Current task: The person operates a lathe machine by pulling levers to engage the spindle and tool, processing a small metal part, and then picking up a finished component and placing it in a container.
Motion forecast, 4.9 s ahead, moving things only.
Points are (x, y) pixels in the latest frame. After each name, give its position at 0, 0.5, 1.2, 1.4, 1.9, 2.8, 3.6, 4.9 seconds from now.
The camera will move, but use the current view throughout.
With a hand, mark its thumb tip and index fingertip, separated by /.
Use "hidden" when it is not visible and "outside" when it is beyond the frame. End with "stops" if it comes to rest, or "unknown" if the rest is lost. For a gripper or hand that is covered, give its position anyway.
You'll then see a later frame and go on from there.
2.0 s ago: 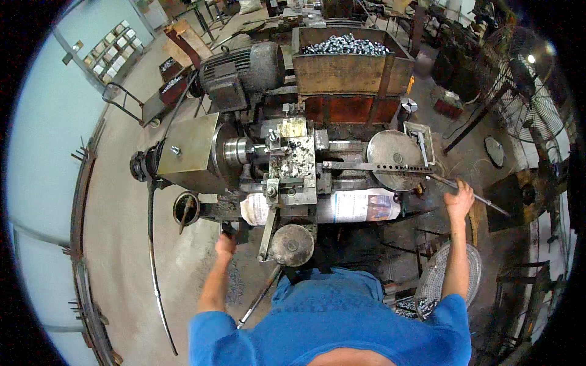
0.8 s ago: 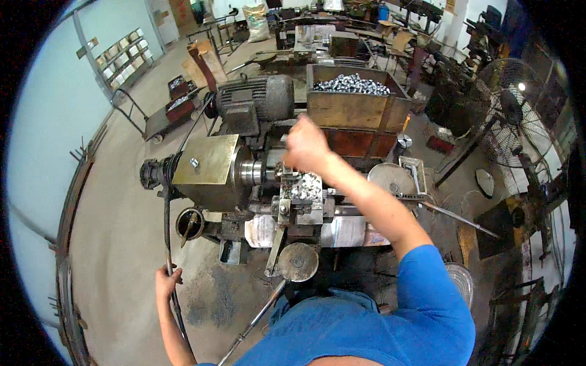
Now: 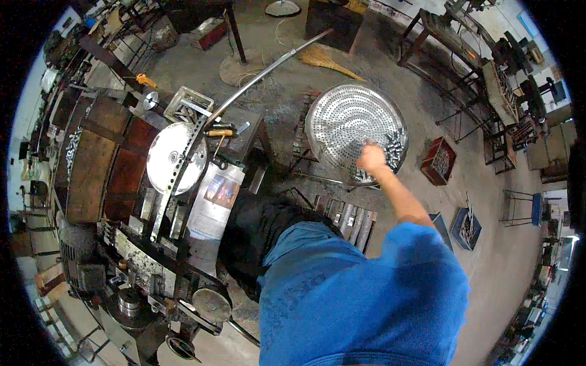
straight steel feed lever: (267, 70) (267, 70) (267, 70) (267, 70) (267, 70) (269, 69) (307, 152) (268, 74)
short black control handle: hidden hidden hidden hidden hidden (207, 334) (224, 343) (186, 352)
left hand: (203, 360)/(206, 361) outside outside outside outside (216, 328)/(210, 329) (231, 334)/(228, 334) outside
right hand: (358, 160)/(363, 154) (367, 149)/(369, 144) (139, 287)/(134, 282) (144, 288)/(137, 282) (137, 295)/(132, 285) (278, 79)/(268, 63) (306, 160)/(311, 144) (144, 293)/(136, 288)

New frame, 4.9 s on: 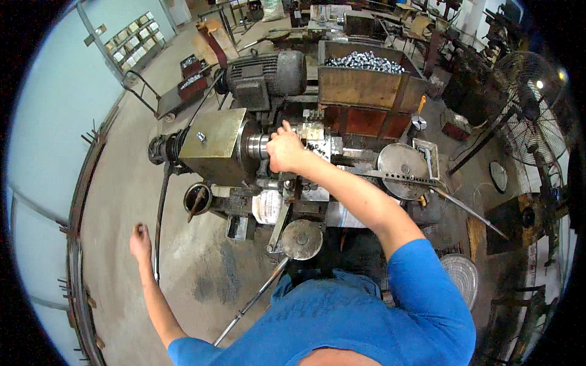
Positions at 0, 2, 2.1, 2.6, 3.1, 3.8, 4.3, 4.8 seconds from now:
long curved clamping lever: (157, 249) (170, 238) (178, 240) (173, 262) (167, 250) (143, 249) (154, 251) (154, 251)
short black control handle: (218, 214) hidden hidden hidden hidden hidden (225, 232) (218, 238)
small metal part: hidden hidden (442, 271) (306, 209) (277, 142) (273, 143) (275, 149) (275, 149)
left hand: (153, 229)/(150, 229) (174, 244)/(167, 230) (186, 226)/(178, 216) (299, 209)/(304, 220) (178, 232)/(172, 227) (144, 259)/(143, 257) (231, 237)/(225, 232) (224, 242)/(218, 239)
right hand: (278, 165)/(278, 154) (441, 302)/(444, 301) (437, 275)/(441, 271) (321, 234)/(309, 217) (283, 160)/(283, 152) (272, 151)/(278, 146) (368, 176)/(366, 163) (469, 219)/(474, 212)

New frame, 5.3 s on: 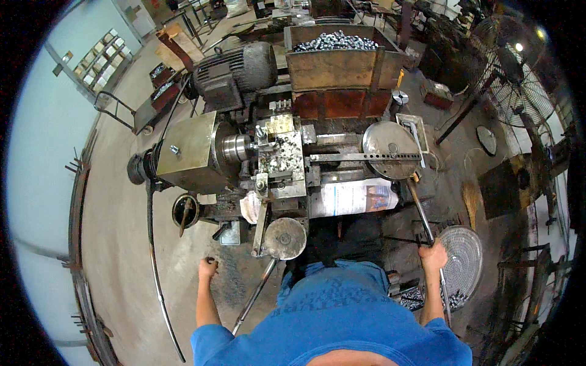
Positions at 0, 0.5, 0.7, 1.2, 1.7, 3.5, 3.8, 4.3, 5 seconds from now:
long curved clamping lever: (154, 270) (154, 270) (154, 270) (154, 270) (165, 265) (177, 221) (173, 232) (170, 280) (170, 280)
straight steel feed lever: (432, 245) (447, 226) (456, 182) (466, 179) stops
short black control handle: (211, 261) (217, 231) (221, 236) (221, 240) hidden hidden hidden hidden hidden
small metal part: hidden hidden hidden hidden hidden hidden (425, 215) (287, 193) (273, 180)
left hand: (215, 261)/(213, 259) (222, 231)/(214, 226) (224, 238)/(217, 243) (222, 241)/(216, 239) (176, 261)/(166, 264) (216, 217)/(212, 203) (210, 227)/(205, 212) (270, 198)/(263, 182) (253, 193)/(256, 183)
right hand: (426, 249)/(435, 246) (445, 230)/(452, 225) (455, 185)/(461, 179) (408, 157)/(412, 139) (253, 160)/(253, 154) (448, 292)/(453, 294) (436, 236)/(433, 228) (304, 235)/(278, 209) (282, 216)/(263, 205)

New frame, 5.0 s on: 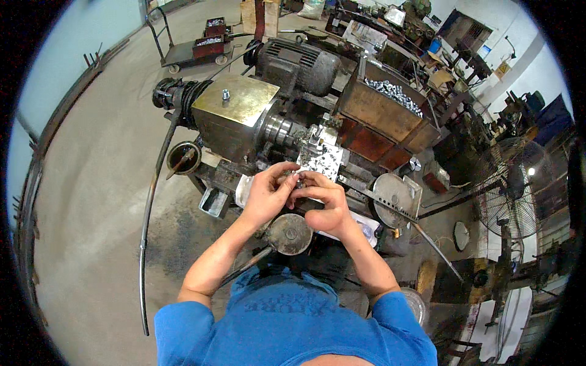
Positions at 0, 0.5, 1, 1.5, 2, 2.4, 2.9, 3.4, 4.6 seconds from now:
long curved clamping lever: (146, 220) (146, 220) (150, 206) (117, 180) (119, 199) (119, 199) (119, 199) (119, 199) (139, 198)
straight steel feed lever: (440, 251) (440, 251) (440, 251) (440, 251) (440, 251) (428, 258) (394, 288) (424, 271) (438, 258)
short black control handle: hidden hidden hidden hidden (196, 192) (181, 209) (183, 222) (202, 198) hidden
small metal part: (298, 177) (299, 134) (297, 134) (294, 134) (286, 138) (286, 138) (286, 138) (286, 138) hidden
left hand: (297, 178)/(300, 170) (185, 183)/(183, 159) (157, 220)/(146, 205) (113, 189)/(111, 183) (199, 206)/(198, 197) (188, 215)/(183, 207) (190, 224)/(188, 220) (204, 204)/(199, 192) (153, 203)/(138, 200)
right hand: (310, 211)/(298, 193) (299, 150)/(302, 142) (290, 148)/(296, 144) (294, 144)/(295, 137) (418, 224)/(423, 218) (420, 263)/(429, 260) (385, 291)/(394, 290) (417, 271)/(429, 264) (285, 153)/(286, 145)

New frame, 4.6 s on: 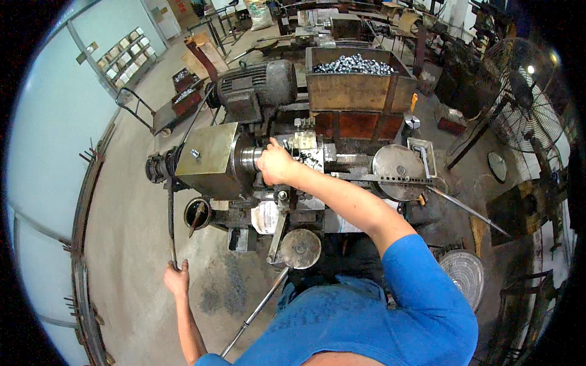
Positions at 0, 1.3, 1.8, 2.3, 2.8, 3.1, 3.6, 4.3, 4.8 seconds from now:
long curved clamping lever: (174, 261) (167, 240) (168, 250) (178, 256) (179, 272) (178, 269) (145, 260) (159, 266) (159, 266)
straight steel feed lever: (470, 211) (470, 211) (470, 211) (470, 211) (470, 211) (470, 211) (470, 211) (472, 211) (441, 257)
short black control handle: hidden hidden hidden hidden hidden hidden hidden (226, 234) (222, 282)
small metal part: hidden hidden hidden (402, 199) (271, 155) (268, 155) (263, 156) (271, 159) (271, 159)
left hand: (185, 262)/(172, 264) (181, 242)/(180, 245) (175, 244)/(175, 247) (187, 253)/(185, 252) (192, 274)/(183, 272) (193, 275)/(186, 276) (150, 263)/(148, 260) (228, 241)/(226, 236) (229, 284)/(229, 283)
right hand: (272, 176)/(270, 168) (422, 313)/(424, 313) (421, 300)/(426, 302) (415, 220)/(404, 208) (277, 168)/(278, 159) (269, 170)/(274, 161) (269, 168)/(268, 163) (452, 207)/(459, 192) (436, 266)/(446, 261)

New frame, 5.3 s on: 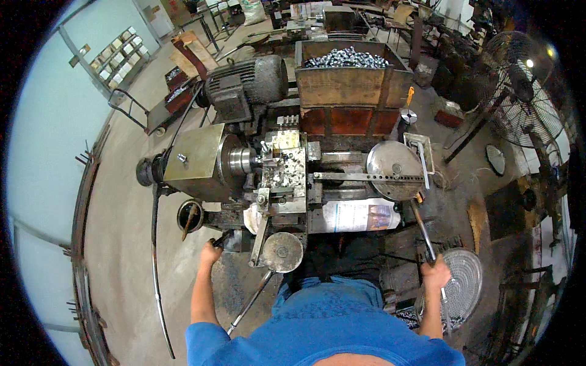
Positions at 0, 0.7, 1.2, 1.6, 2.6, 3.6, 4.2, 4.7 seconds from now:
long curved clamping lever: (156, 273) (156, 273) (152, 263) (168, 263) (172, 249) (173, 278) (173, 277) (141, 263)
straight steel feed lever: (433, 259) (469, 209) stops
left hand: (220, 245)/(214, 239) (232, 247)/(226, 244) (159, 260)/(151, 261) (180, 263)/(176, 260) (175, 246)/(176, 249) (185, 278)/(174, 273) (186, 278)/(178, 277) (144, 270)/(142, 266)
right hand: (430, 263)/(440, 257) (424, 183)/(427, 167) (259, 175)/(258, 168) (282, 134)/(285, 121) (410, 318)/(414, 316) (268, 173)/(267, 163) (255, 165)/(262, 157) (245, 155)/(250, 155)

